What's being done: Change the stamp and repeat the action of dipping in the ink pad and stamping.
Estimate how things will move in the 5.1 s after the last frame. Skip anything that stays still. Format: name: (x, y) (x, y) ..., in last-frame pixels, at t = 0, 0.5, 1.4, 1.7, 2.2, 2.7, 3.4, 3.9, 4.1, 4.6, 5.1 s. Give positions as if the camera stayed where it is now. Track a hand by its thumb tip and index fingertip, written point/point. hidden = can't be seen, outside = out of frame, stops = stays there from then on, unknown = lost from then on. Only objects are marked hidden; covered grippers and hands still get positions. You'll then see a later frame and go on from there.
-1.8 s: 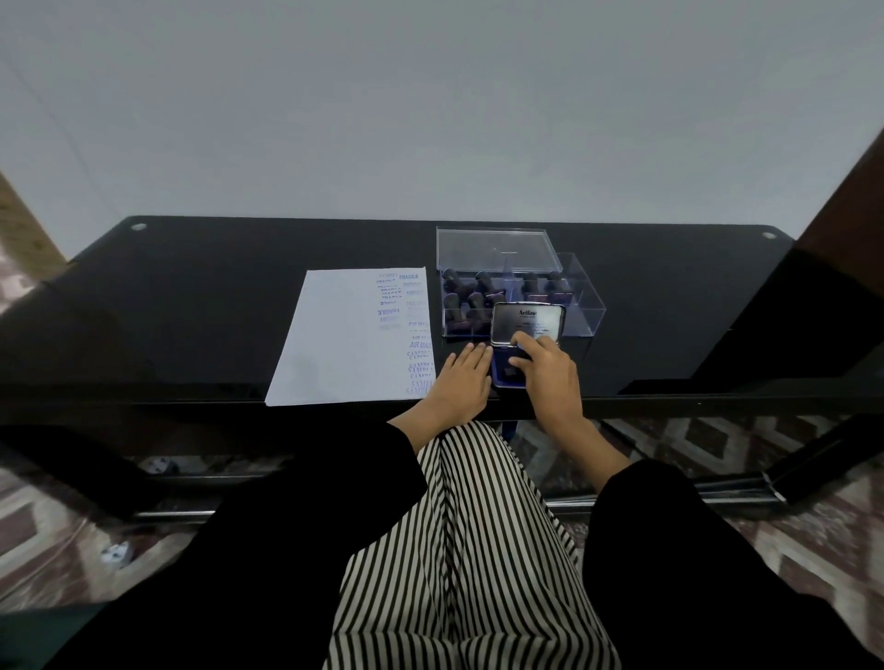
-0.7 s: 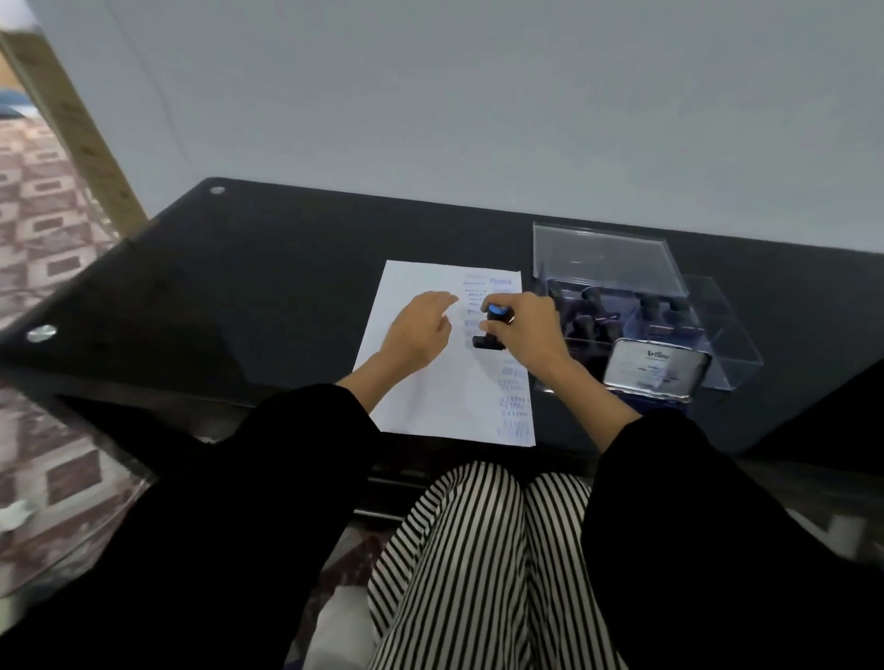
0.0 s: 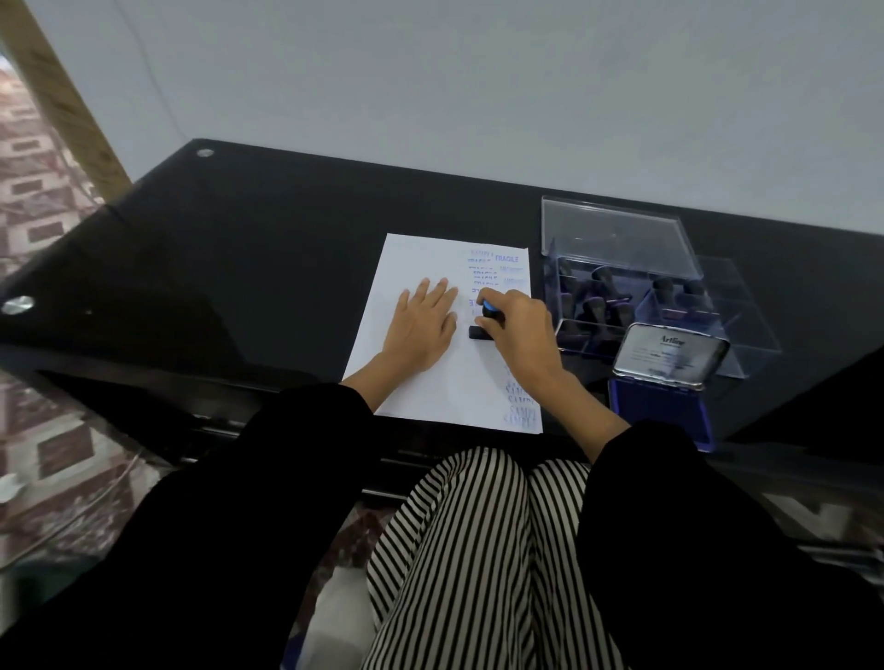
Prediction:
black rubber stamp with blue top: (488, 321) (487, 321) (489, 316) (528, 276) (620, 288) (696, 378) (676, 404) (668, 403) (668, 406) (659, 403) (658, 402)
left hand: (450, 309)/(450, 282) (450, 310)/(450, 282) (452, 310)/(452, 282) (450, 286)/(455, 264) (519, 272)/(529, 256) (634, 380)/(638, 336) (632, 430)/(613, 368) stops
right hand: (481, 314)/(482, 301) (481, 312)/(482, 301) (481, 305)/(482, 293) (521, 266)/(522, 254) (609, 277)/(610, 266) (689, 368)/(690, 355) (675, 394)/(677, 367) (677, 390)/(677, 363) (673, 400)/(675, 373) (670, 394)/(672, 373) (670, 392)/(677, 383)

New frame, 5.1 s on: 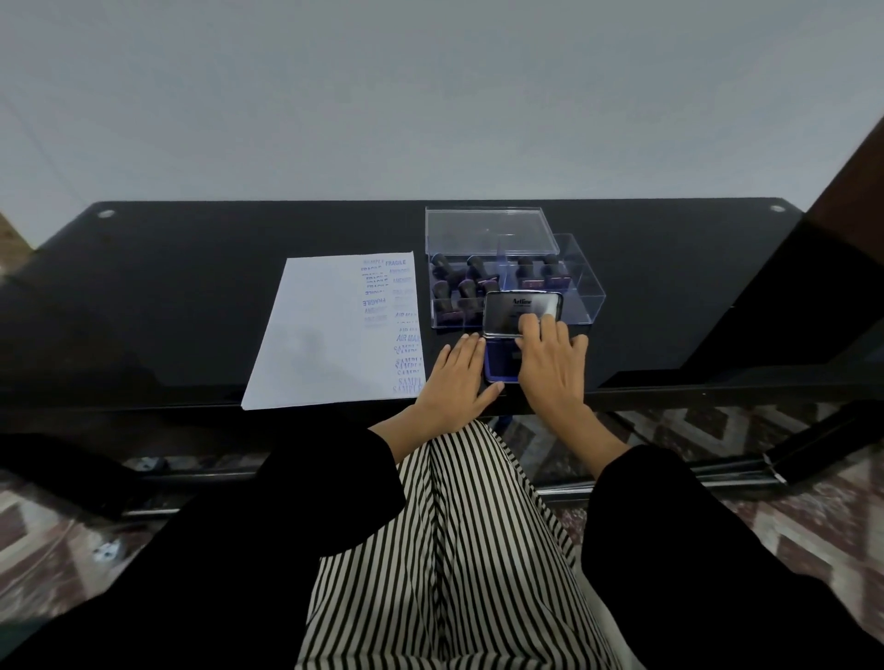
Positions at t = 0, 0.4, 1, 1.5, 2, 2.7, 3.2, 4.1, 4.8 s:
black rubber stamp with blue top: (519, 352) (519, 351) (415, 284) (368, 315) (369, 324) (369, 322) (401, 281) (467, 236) (468, 259)
left hand: (500, 378)/(481, 333) (500, 379)/(480, 334) (343, 279)/(355, 275) (337, 304)/(339, 284) (341, 313)/(338, 292) (340, 313)/(338, 290) (338, 303)/(342, 287) (424, 241)/(435, 227) (436, 247)/(438, 228)
right hand: (526, 342)/(529, 334) (527, 343)/(531, 335) (409, 260)/(419, 258) (356, 294)/(368, 294) (373, 317)/(373, 319) (370, 312)/(371, 317) (392, 262)/(401, 269) (456, 223)/(464, 219) (453, 255)/(460, 251)

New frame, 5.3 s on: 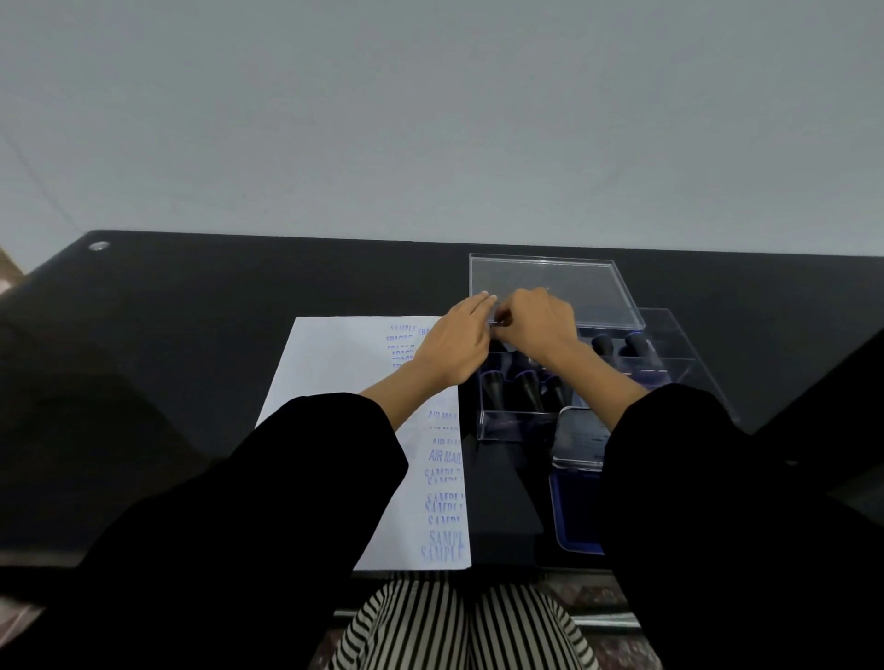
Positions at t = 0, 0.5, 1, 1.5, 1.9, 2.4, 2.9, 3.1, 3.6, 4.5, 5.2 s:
black rubber stamp with blue top: (501, 332) (498, 330) (497, 329) (498, 326) (551, 309) (676, 476) (674, 581) (673, 573) (616, 542) (595, 535) (592, 533)
left hand: (483, 321)/(489, 292) (483, 318)/(481, 289) (484, 318)/(478, 290) (490, 314)/(481, 294) (500, 304)/(497, 290) (567, 435)/(568, 418) (552, 527)/(544, 471) (550, 530)/(542, 468) (547, 518)/(543, 460) stops
right hand: (487, 323)/(502, 319) (485, 327)/(501, 333) (485, 330)/(504, 333) (488, 321)/(496, 313) (535, 301)/(538, 270) (633, 428)/(650, 400) (624, 524)/(661, 502) (624, 515)/(659, 493) (588, 498)/(588, 477) (589, 486)/(582, 480) (593, 490)/(586, 477)

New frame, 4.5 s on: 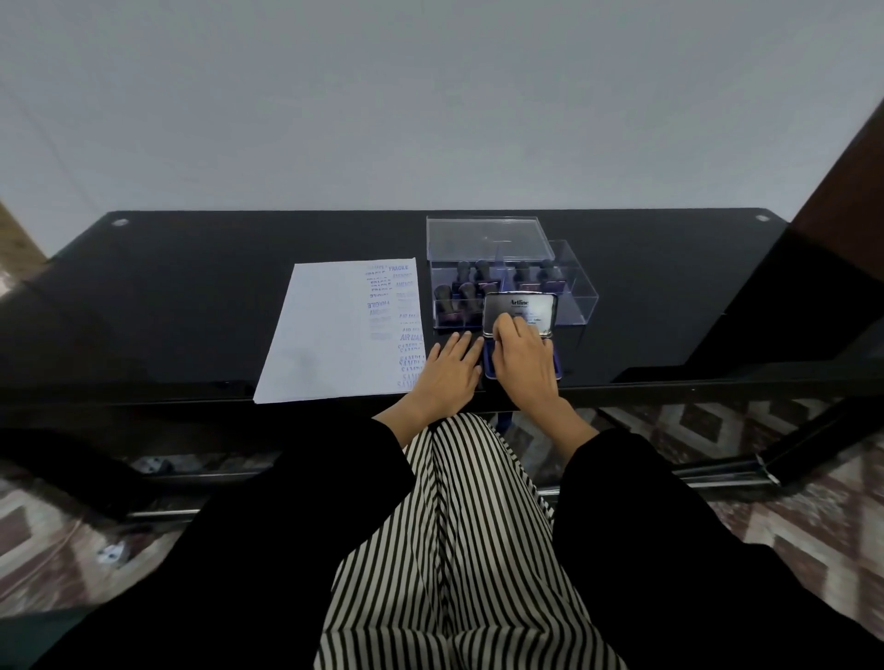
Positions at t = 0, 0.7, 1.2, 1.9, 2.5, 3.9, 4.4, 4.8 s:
black rubber stamp with blue top: (499, 348) (498, 348) (497, 352) (412, 286) (382, 325) (377, 332) stops
left hand: (477, 363)/(477, 333) (478, 364)/(477, 334) (478, 365)/(478, 334) (359, 291)/(370, 280) (346, 318)/(347, 299) (353, 325)/(352, 303) stops
right hand: (501, 336)/(498, 335) (504, 338)/(501, 333) (503, 340)/(500, 337) (412, 258)/(417, 267) (367, 301)/(376, 308) (370, 319)/(376, 323) stops

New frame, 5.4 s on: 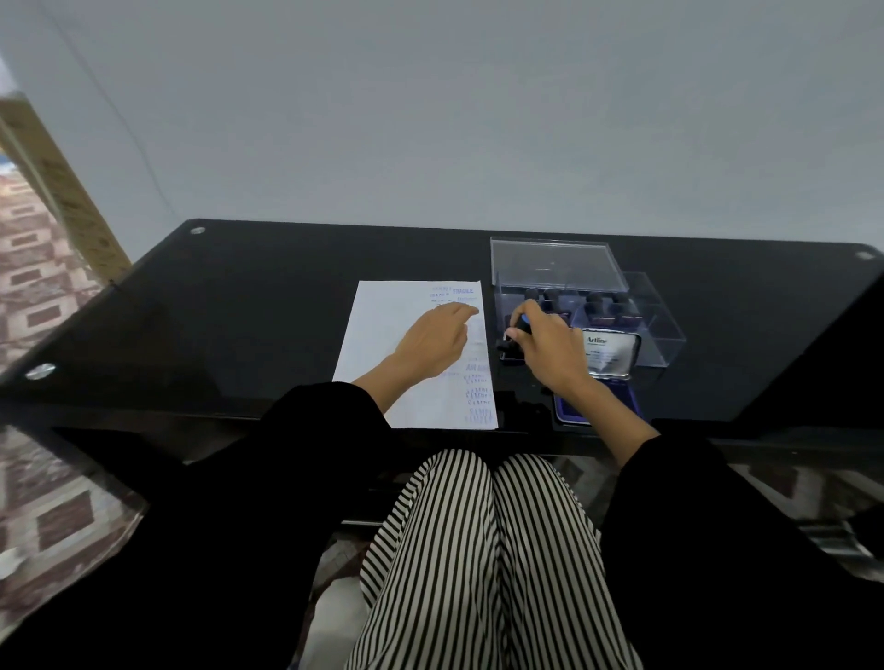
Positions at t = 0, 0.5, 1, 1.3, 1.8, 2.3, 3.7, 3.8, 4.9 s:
left hand: (462, 323)/(473, 306) (526, 364)/(526, 340) (568, 414)/(549, 368) (570, 416)/(549, 368) (569, 417)/(549, 369) (569, 415)/(548, 368) (414, 342)/(425, 329) (414, 349)/(424, 332) (419, 355)/(422, 333)
right hand: (512, 325)/(516, 325) (582, 354)/(584, 351) (579, 371)/(579, 367) (578, 378)/(574, 372) (581, 375)/(576, 367) (581, 385)/(578, 377) (445, 345)/(447, 343) (440, 348)/(442, 344) (435, 364)/(437, 359)

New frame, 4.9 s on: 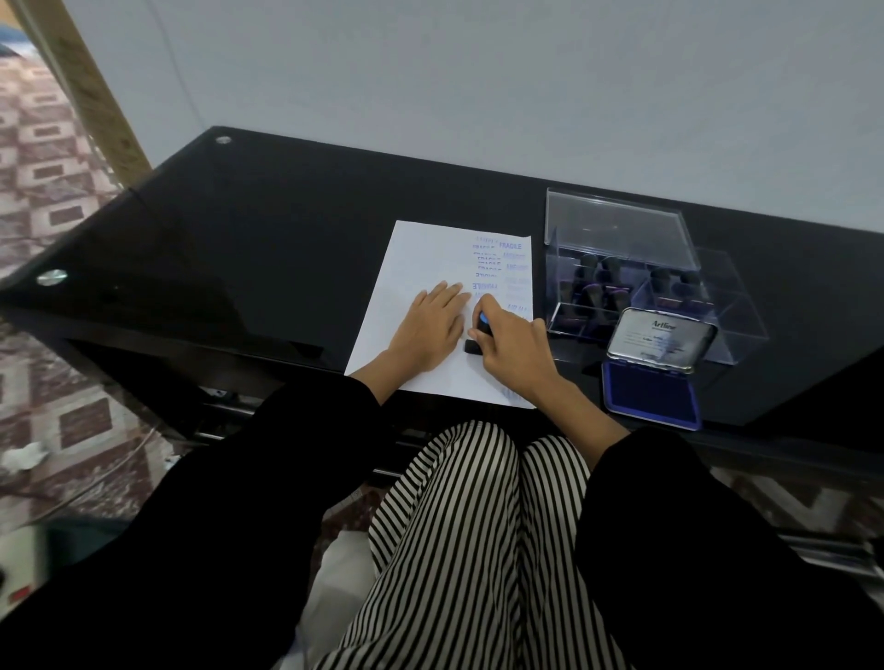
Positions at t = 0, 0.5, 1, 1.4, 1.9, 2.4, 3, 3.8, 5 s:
black rubber stamp with blue top: (479, 336) (479, 335) (496, 304) (578, 212) (576, 242) (569, 254) hidden hidden hidden
black rubber stamp with purple top: hidden hidden hidden (623, 297) (623, 297) (623, 297) (623, 297) (623, 297) (692, 304)
left hand: (457, 313)/(462, 289) (457, 313)/(462, 289) (456, 291)/(464, 279) (506, 222)/(516, 212) (553, 234)/(550, 227) (559, 237)/(552, 222) (584, 238)/(582, 213) (596, 292)/(595, 263) (638, 284)/(635, 258)
right hand: (476, 326)/(479, 322) (477, 328)/(480, 323) (490, 287)/(493, 286) (563, 201)/(586, 190) (562, 236)/(573, 228) (558, 247)/(576, 241) (607, 241)/(614, 235) (625, 288)/(635, 281) (686, 269)/(707, 259)

